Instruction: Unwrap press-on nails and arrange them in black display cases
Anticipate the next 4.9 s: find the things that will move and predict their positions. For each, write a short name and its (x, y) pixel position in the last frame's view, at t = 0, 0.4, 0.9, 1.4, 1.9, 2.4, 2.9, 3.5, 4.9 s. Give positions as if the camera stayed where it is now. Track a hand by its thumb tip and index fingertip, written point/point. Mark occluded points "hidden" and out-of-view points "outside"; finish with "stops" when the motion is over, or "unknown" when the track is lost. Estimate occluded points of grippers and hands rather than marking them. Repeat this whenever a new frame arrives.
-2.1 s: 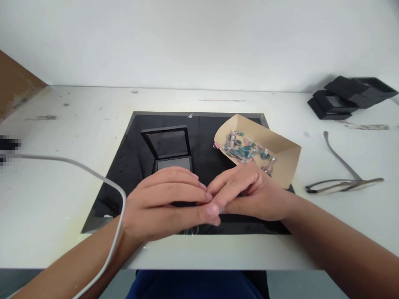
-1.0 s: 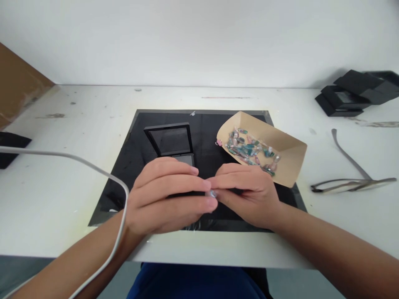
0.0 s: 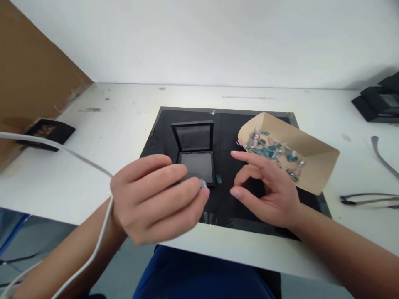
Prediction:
wide gray decorated press-on nail: (203, 173) (188, 161) (190, 162) (190, 156) (192, 155) (191, 156) stops
pale blue-gray press-on nail: hidden hidden hidden hidden hidden hidden (275, 150) (288, 162) (203, 190)
right hand: (231, 186)/(229, 153) (241, 169)/(230, 154) unknown

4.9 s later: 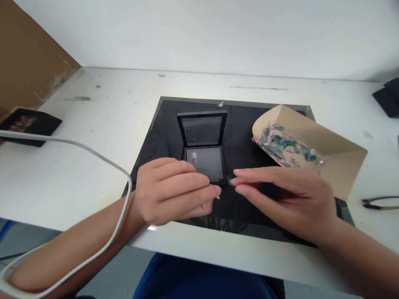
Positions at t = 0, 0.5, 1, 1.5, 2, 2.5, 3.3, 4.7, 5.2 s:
pale blue-gray press-on nail: (218, 196) (203, 195) (194, 187) (197, 186) (200, 190) (201, 182) (197, 180) stops
left hand: (212, 190)/(215, 191) (201, 184)/(209, 187) (196, 175)/(201, 180) (196, 176)/(203, 180) (198, 181)/(203, 184) (198, 174)/(205, 177) (194, 171)/(201, 176) (196, 175)/(201, 179) (196, 175)/(202, 179)
right hand: (239, 188)/(230, 179) (293, 138)/(290, 128) (287, 144)/(265, 137) (302, 137)/(292, 130) (278, 133)/(269, 129) (276, 136)/(265, 130) (308, 129)/(315, 132) (276, 139)/(271, 133) (276, 142)/(274, 135)

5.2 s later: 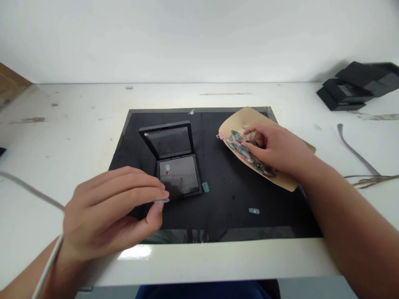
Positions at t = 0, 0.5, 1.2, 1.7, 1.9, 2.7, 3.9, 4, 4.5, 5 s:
pale blue-gray press-on nail: (161, 201) (163, 201) (165, 199) (165, 193) (166, 183) hidden hidden hidden hidden hidden
pink decorated press-on nail: hidden hidden (261, 133) (263, 135) (258, 140) (308, 109) hidden hidden hidden hidden
left hand: (162, 193)/(166, 198) (162, 193)/(169, 198) (162, 193)/(171, 197) (161, 188)/(172, 192) (163, 182)/(174, 185) (267, 134)/(278, 132) (179, 175)/(178, 178) (175, 178)/(178, 179) (181, 180)/(183, 172) (176, 181)/(174, 176)
right hand: (245, 144)/(244, 138) (249, 141)/(241, 142) (263, 132)/(265, 131) (267, 137)/(273, 133) (267, 142)/(274, 140) (353, 119)/(350, 119) (226, 203)/(221, 204) (229, 195)/(226, 199) (240, 178)/(240, 179) (269, 155)/(275, 159)

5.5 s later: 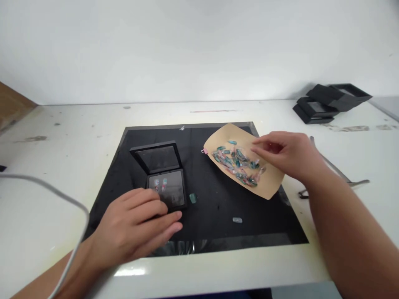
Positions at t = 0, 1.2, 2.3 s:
left hand: (172, 219)/(180, 216) (172, 229)/(178, 230) (183, 231)/(181, 218)
right hand: (253, 149)/(252, 146) (245, 139)/(243, 144) (185, 209)/(189, 219)

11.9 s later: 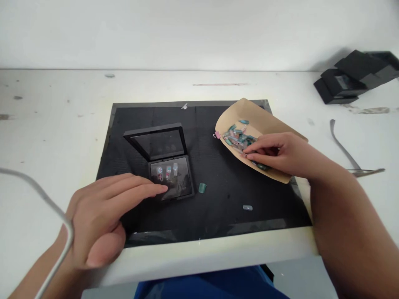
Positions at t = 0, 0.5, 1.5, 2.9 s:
tan paper tray of press-on nails: (259, 139) (259, 139) (256, 142) (249, 143)
left hand: (92, 264)/(161, 190) (117, 255)/(162, 193) (148, 209)/(161, 193) (143, 206)/(161, 190)
right hand: (247, 158)/(244, 156) (246, 157)/(242, 158) (242, 180)/(236, 164) (277, 165)/(279, 176)

